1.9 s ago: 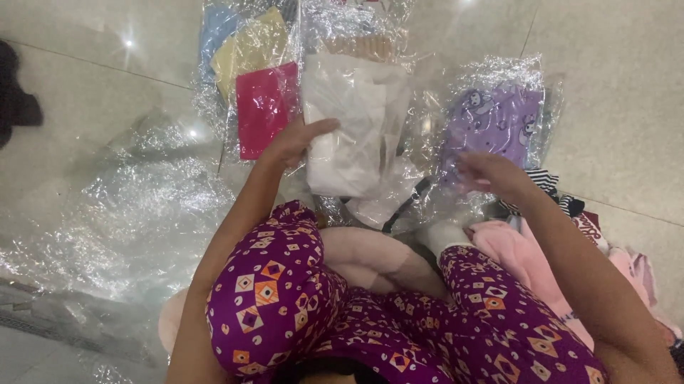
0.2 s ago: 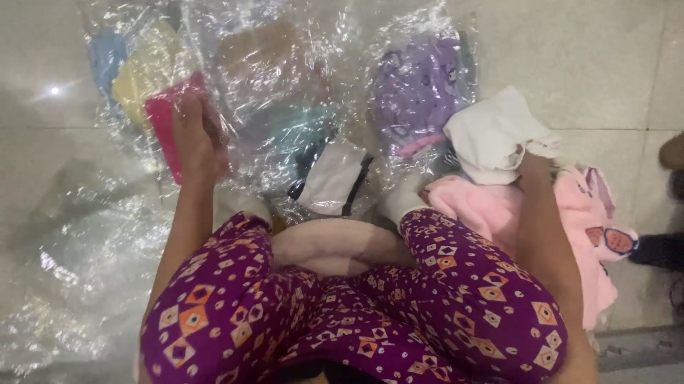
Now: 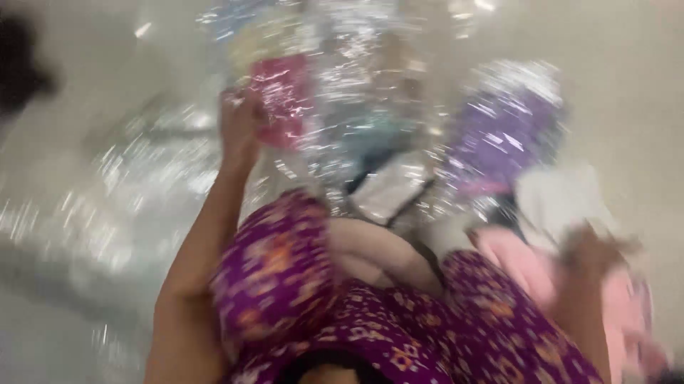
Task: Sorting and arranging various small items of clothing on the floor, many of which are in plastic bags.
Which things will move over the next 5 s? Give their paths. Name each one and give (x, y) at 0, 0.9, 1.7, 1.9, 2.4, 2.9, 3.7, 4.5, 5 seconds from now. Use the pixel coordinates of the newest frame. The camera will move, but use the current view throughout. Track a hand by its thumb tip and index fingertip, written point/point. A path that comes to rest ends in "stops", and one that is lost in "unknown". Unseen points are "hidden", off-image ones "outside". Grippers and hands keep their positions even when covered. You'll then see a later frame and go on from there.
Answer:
white garment with black trim: (390, 187) (390, 187) (297, 187) (269, 168) (283, 145) (264, 167) (272, 143) (303, 137) (450, 108)
clear plastic bag: (315, 117) (245, 155) hidden hidden hidden hidden hidden hidden hidden
clear plastic bag: (390, 187) (390, 187) (312, 181) (304, 159) (339, 132) (291, 162) (304, 128) (322, 125) (322, 133)
left hand: (261, 88)/(247, 90) (297, 193)/(313, 217) (267, 188)/(267, 195) (314, 178)/(300, 189) (339, 119)/(336, 110) (274, 128)/(292, 126) (251, 134)/(262, 119) (278, 126)/(285, 109) (278, 121)/(292, 111)
right hand: (570, 207)/(617, 227) (592, 240)/(619, 212) (359, 160)/(372, 156) (369, 134)/(380, 125) (415, 123)/(424, 110) (342, 157)/(340, 126) (416, 87)/(427, 70) (341, 130)/(331, 98) (468, 115)/(472, 92)

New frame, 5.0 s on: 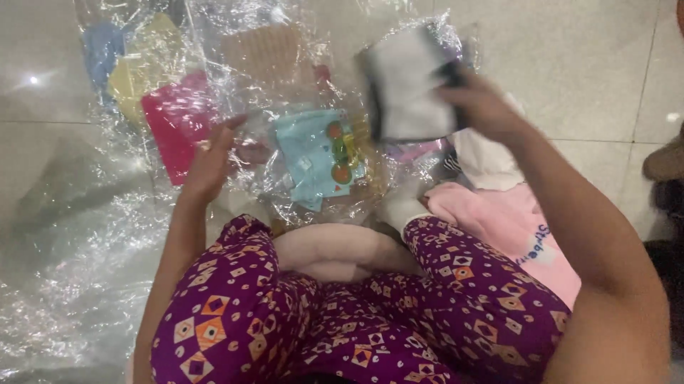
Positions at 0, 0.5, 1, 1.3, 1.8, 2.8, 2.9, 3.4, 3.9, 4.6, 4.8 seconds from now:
white garment with black trim: (411, 85) (465, 142) (470, 138) stops
purple printed garment: (449, 48) (449, 48) (449, 48) (449, 48) (396, 115) (331, 77) (307, 66) (284, 100) (295, 146) (277, 107) (282, 105)
clear plastic bag: (283, 133) (8, 239) (52, 234) hidden hidden hidden hidden hidden hidden hidden hidden
clear plastic bag: (449, 45) (449, 45) (449, 45) (449, 45) (396, 109) (331, 77) (312, 68) (284, 100) (295, 146) (292, 127) (299, 123)
left hand: (234, 126)/(249, 114) (52, 268)/(82, 250) (96, 256)/(141, 264) (141, 262)/(134, 261) (220, 200)/(215, 182) (272, 89)/(294, 92) (257, 84)/(279, 80) (244, 89)/(280, 83) (257, 113)/(269, 117) (279, 204)/(283, 215) (303, 166)/(302, 185)
right hand: (431, 99)/(432, 75) (488, 135)/(526, 125) unknown

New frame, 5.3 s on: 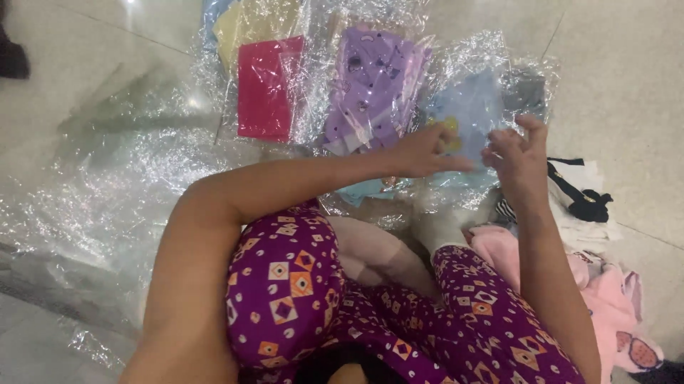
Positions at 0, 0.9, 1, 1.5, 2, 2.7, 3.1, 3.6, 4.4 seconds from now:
purple printed garment: (374, 91) (375, 90) (376, 90) (377, 95) (397, 97) (403, 94) (417, 106) (421, 124) (581, 233)
clear plastic bag: (390, 112) (396, 108) (395, 108) (401, 110) (426, 112) (424, 112) (433, 124) (419, 137) (365, 108)
left hand: (471, 166)/(451, 143) (469, 141)/(482, 133) (471, 145)/(478, 140) (496, 142)/(473, 114) (475, 130)/(460, 115) (472, 121)/(480, 100) (502, 183)/(512, 134) (393, 115)/(393, 102) (320, 96)/(314, 92)
right hand: (496, 137)/(514, 124) (496, 139)/(498, 148) (502, 139)/(504, 139) (501, 139)/(499, 134) (529, 138)/(533, 149) (600, 158)/(604, 144) (491, 162)/(481, 140) (436, 158)/(443, 148) (550, 261)/(539, 255)

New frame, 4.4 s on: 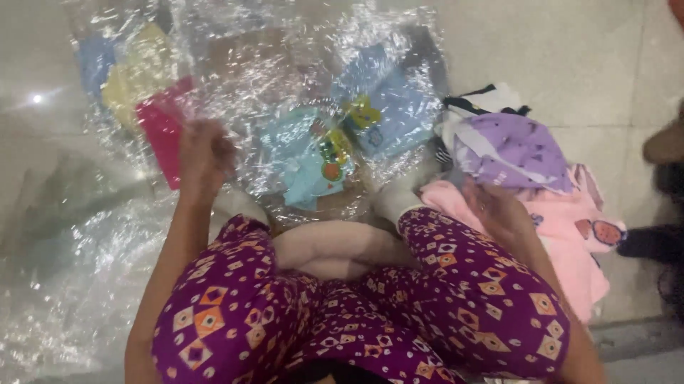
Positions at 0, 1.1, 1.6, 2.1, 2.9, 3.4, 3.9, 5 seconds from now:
light blue cartoon garment: (383, 105) (383, 105) (363, 105) (370, 101) (321, 135) (297, 115) (262, 55) (322, 102)
clear plastic bag: (273, 117) (238, 155) (123, 289) hidden hidden hidden hidden hidden
clear plastic bag: (383, 98) (383, 98) (357, 95) (366, 90) (320, 129) (300, 107) (286, 93) (349, 128)
left hand: (219, 124)/(212, 123) (268, 217)/(259, 177) (209, 291)/(186, 292) (254, 177)/(258, 164) (313, 110)/(323, 118) (267, 87)/(277, 80) (345, 186)/(358, 190) (407, 203)/(420, 166)
right hand: (482, 185)/(473, 185) (321, 169)/(314, 148) (382, 114)/(387, 84) (391, 102)/(404, 89) (333, 133)/(341, 114) (337, 88)/(347, 81) (383, 155)/(390, 155) (365, 100)/(370, 75)

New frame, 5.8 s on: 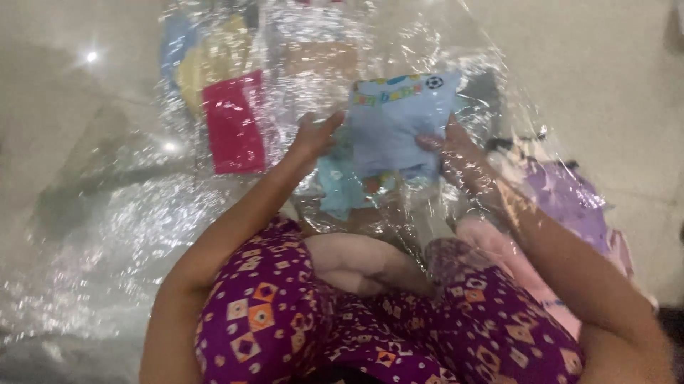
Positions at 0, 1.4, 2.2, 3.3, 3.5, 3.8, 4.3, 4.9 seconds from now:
light blue cartoon garment: (399, 125) (474, 135) stops
plain turquoise garment: (393, 144) (393, 144) (393, 144) (388, 88) (377, 70) outside (258, 26) outside
clear plastic bag: (422, 139) (393, 134) (211, 214) hidden hidden hidden hidden hidden
clear plastic bag: (398, 138) (398, 138) (398, 138) (388, 80) (379, 65) outside (279, 33) outside
left hand: (339, 109)/(310, 114) (340, 110)/(349, 117) (259, 238)/(242, 204) (345, 133)/(346, 116) (365, 132)/(364, 116) (359, 88)/(362, 83) (331, 80)/(343, 83) (366, 163)/(368, 177)
right hand: (400, 141)/(412, 117) (524, 215)/(556, 176) (288, 207)/(281, 202) (425, 109)/(442, 114) (423, 101)/(438, 100) (346, 146)/(343, 119) (380, 88)/(387, 79) (367, 130)/(370, 124)

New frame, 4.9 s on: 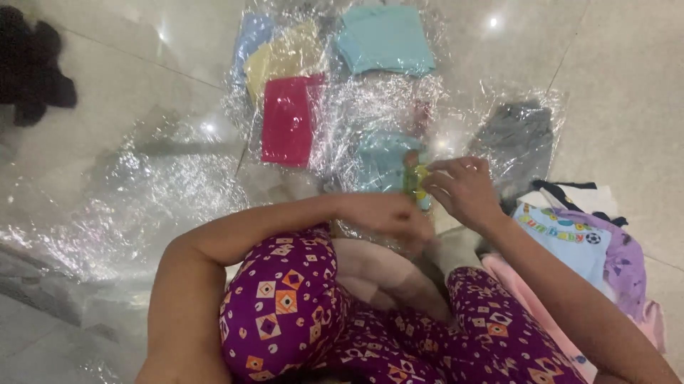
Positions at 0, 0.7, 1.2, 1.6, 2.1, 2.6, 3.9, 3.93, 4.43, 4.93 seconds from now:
plain turquoise garment: (385, 41) (395, 48) (412, 89) (413, 112) (429, 137) (589, 272) (572, 265) (570, 267) (505, 250) (505, 250)
clear plastic bag: (390, 101) (404, 106) (432, 131) (435, 157) (439, 160) (477, 183) (400, 115) (400, 113) (438, 148) (171, 222)
left hand: (425, 233)/(421, 242) (428, 165)/(423, 163) (467, 211)/(467, 205) (460, 246)/(478, 237) (373, 128)/(346, 97) (392, 133)/(386, 106) (415, 128)/(419, 135) (413, 127)/(416, 133) (364, 119)/(369, 122) (158, 264)/(146, 269)
right hand: (427, 189)/(431, 183) (439, 196)/(433, 189) (458, 153)/(455, 144) (439, 130)/(445, 122) (466, 145)/(502, 132) (618, 299)/(644, 268) (521, 239)/(553, 215) (519, 243)/(550, 220) (589, 354)/(608, 329) (562, 175)/(558, 151)

